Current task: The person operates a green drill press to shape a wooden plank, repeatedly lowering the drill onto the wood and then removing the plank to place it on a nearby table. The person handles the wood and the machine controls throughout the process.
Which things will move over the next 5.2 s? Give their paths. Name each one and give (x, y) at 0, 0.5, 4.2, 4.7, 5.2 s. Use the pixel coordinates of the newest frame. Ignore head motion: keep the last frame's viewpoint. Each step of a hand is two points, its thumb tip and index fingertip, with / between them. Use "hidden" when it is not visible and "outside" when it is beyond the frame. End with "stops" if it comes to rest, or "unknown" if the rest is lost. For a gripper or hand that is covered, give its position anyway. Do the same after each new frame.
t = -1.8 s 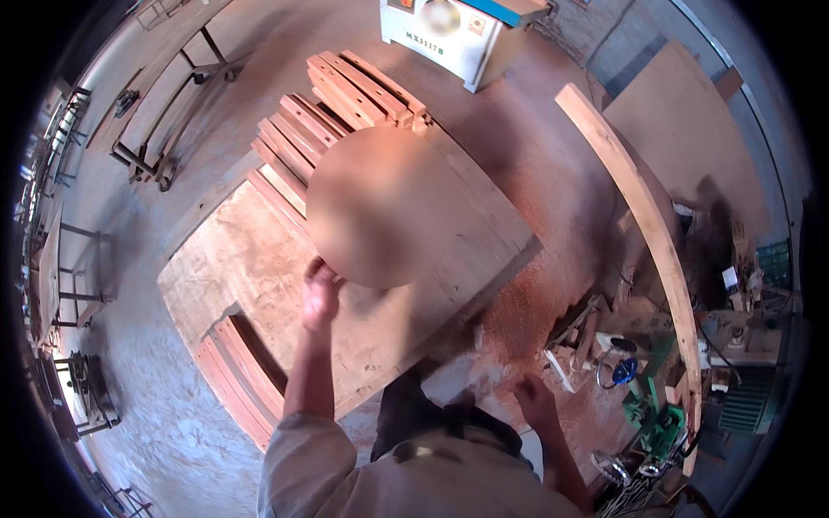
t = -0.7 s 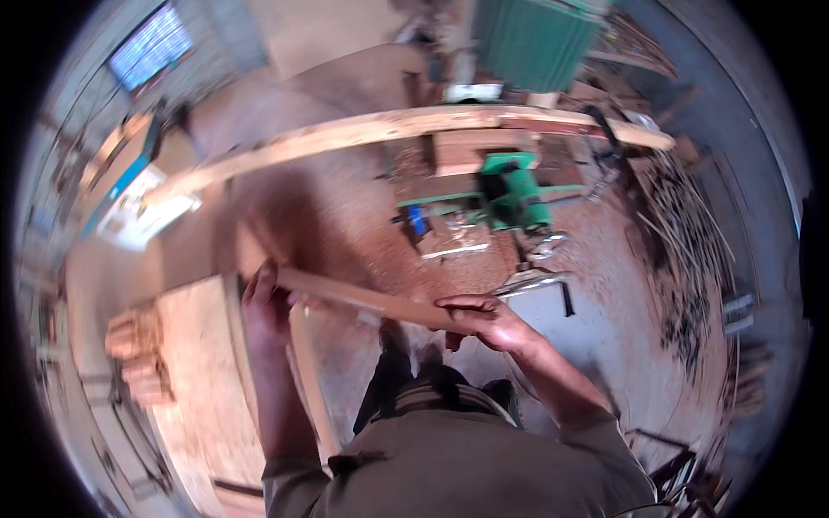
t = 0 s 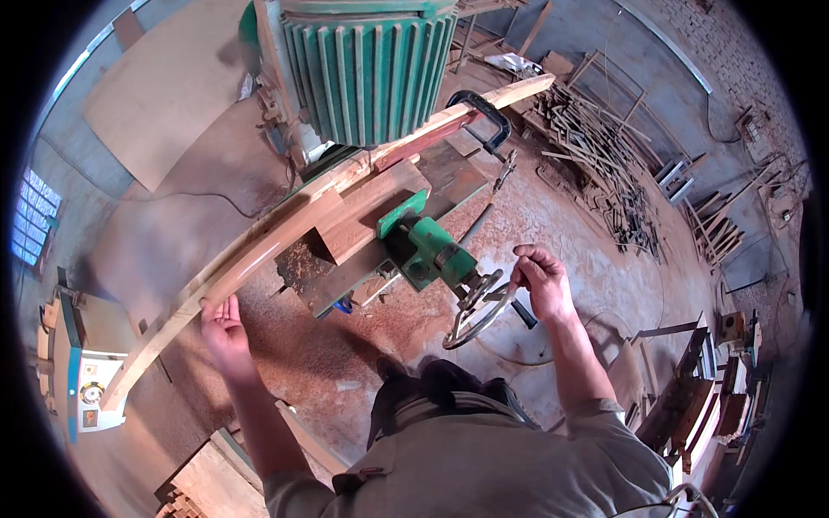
short wooden plank with mortise slots: (269, 246) (291, 231) (316, 218) stops
long green feed lever with white grip: hidden hidden hidden (635, 93) (611, 141)
left hand: (200, 303)/(208, 291) (225, 274)/(229, 270) (258, 258)/(260, 260) stops

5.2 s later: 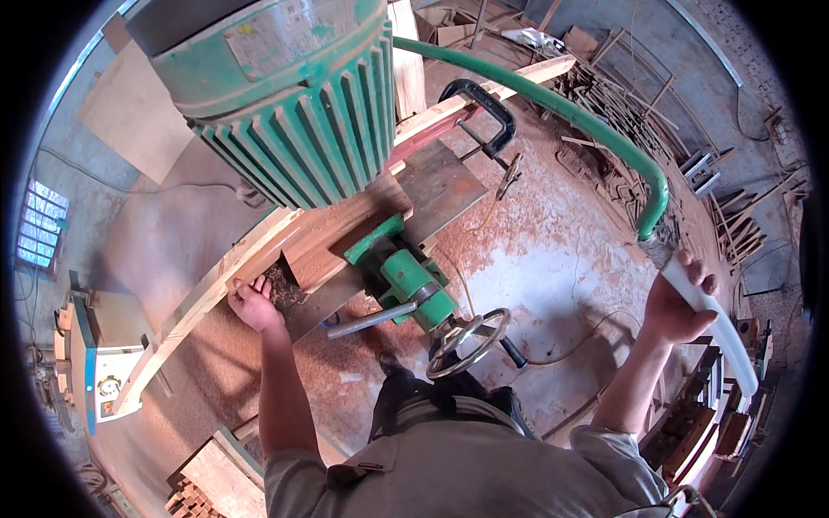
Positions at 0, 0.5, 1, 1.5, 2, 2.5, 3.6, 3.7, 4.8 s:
short wooden plank with mortise slots: (295, 231) (298, 222) (290, 233) (299, 231) (213, 303) (230, 339) (265, 252) (265, 252) (292, 233)
metal vise clamp lever: (369, 320) (369, 320) (369, 320) (466, 265) (458, 264) (459, 256) (459, 256) (459, 256) (467, 257)
left hand: (237, 281)/(238, 280) (240, 276)/(241, 274) (234, 279)/(244, 279) (239, 277)/(246, 277) (161, 345)/(167, 335) (182, 368)/(173, 346) (202, 306)/(208, 298) (206, 303)/(212, 296) (229, 280)/(239, 274)
right hand: (713, 322)/(708, 291) (724, 305)/(717, 276) (492, 82)/(481, 59) (480, 209)/(473, 228) (470, 227)/(465, 215) (221, 349)/(223, 332) (381, 322)/(366, 315) (409, 308)/(394, 302) (501, 230)/(499, 223)

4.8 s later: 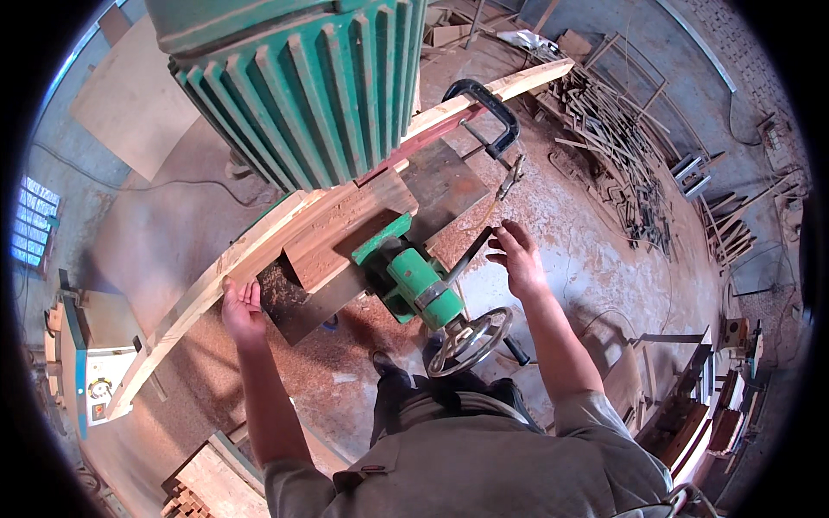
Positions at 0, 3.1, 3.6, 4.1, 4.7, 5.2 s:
long green feed lever with white grip: hidden hidden (696, 70) (658, 153) (665, 149) hidden
metal vise clamp lever: (468, 256) (375, 319) stops
green ribbed drill press motor head: (301, 85) hidden (307, 90) (302, 88) (304, 78) (277, 82)

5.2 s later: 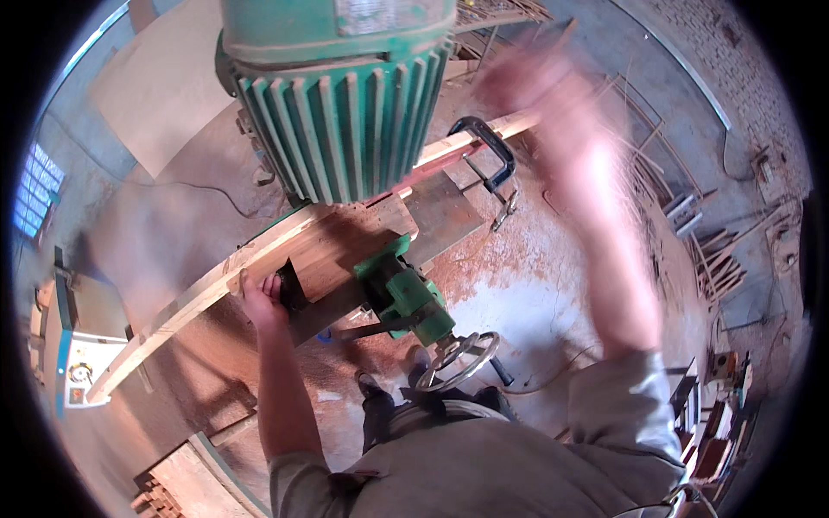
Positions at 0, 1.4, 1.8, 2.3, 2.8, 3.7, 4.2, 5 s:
short wooden plank with mortise slots: (304, 233) (283, 408) (297, 483) outside outside outside outside hidden
left hand: (250, 268)/(254, 265) (243, 444)/(244, 433) (294, 511)/(272, 511) outside outside outside outside (212, 514)/(214, 491)
right hand: (539, 125)/(517, 98) (334, 401)/(323, 376) (311, 446)/(301, 439) (272, 451)/(269, 447) (273, 471)/(279, 471) (318, 460)/(326, 457) (295, 476)/(301, 476) (310, 510)/(307, 502)

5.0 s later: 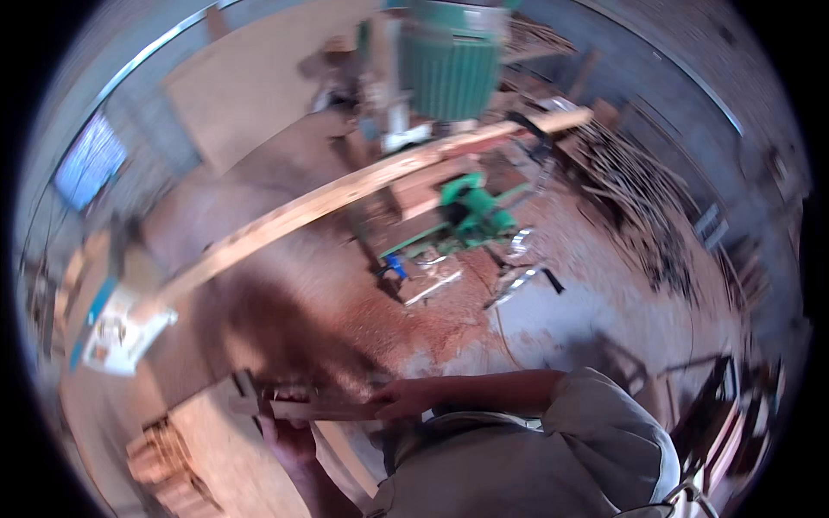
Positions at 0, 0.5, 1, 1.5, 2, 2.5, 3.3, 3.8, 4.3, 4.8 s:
short wooden plank with mortise slots: (324, 411) (437, 313) (369, 286) (380, 314) (381, 289) (344, 315) (350, 205) (371, 203) (397, 188) (397, 185)
metal air blow gun: (552, 176) (552, 176) (552, 176) (560, 168) (554, 142) (571, 141) (544, 183) stops
left hand: (257, 417)/(271, 389) (308, 324)/(321, 306) (298, 328)/(310, 316) (332, 373)/(338, 360) (327, 337)/(335, 325) (296, 380)/(300, 360) (287, 225)/(292, 221) (311, 222)/(315, 220) (343, 205)/(343, 212) (347, 205)/(345, 212)
right hand: (379, 415)/(374, 415) (500, 294)/(489, 298) (565, 189)/(564, 186) (557, 178)/(554, 178) (541, 149)/(541, 158) (562, 146)/(563, 158) (556, 175)/(552, 168) (568, 208)/(562, 208) (547, 226)/(542, 225) (516, 167)/(509, 178)

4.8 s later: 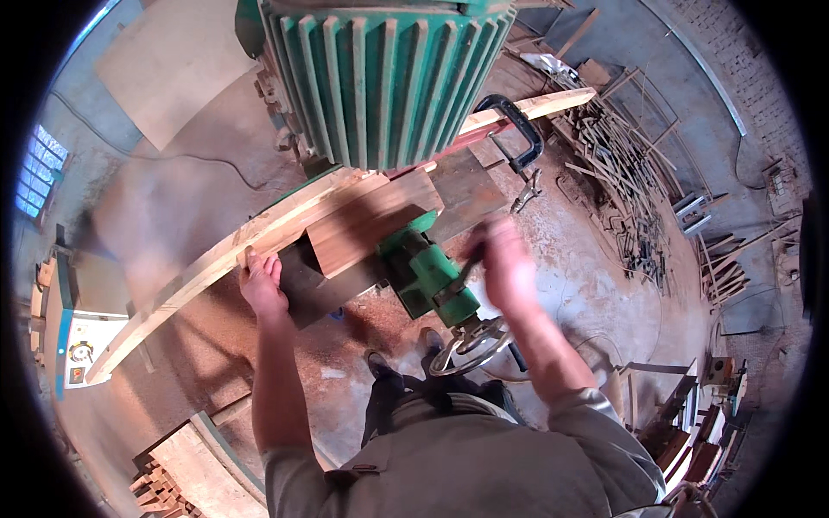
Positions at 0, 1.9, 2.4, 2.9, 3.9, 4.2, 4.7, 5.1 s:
long green feed lever with white grip: hidden hidden hidden (708, 104) (619, 212) (627, 205) hidden hidden
metal vise clamp lever: (466, 269) (398, 309) (398, 309) (398, 309) (398, 309) (398, 309) (398, 309) (389, 309)
green ribbed drill press motor head: (382, 78) hidden hidden (371, 77) (355, 72) (359, 72) (380, 60) (372, 66)

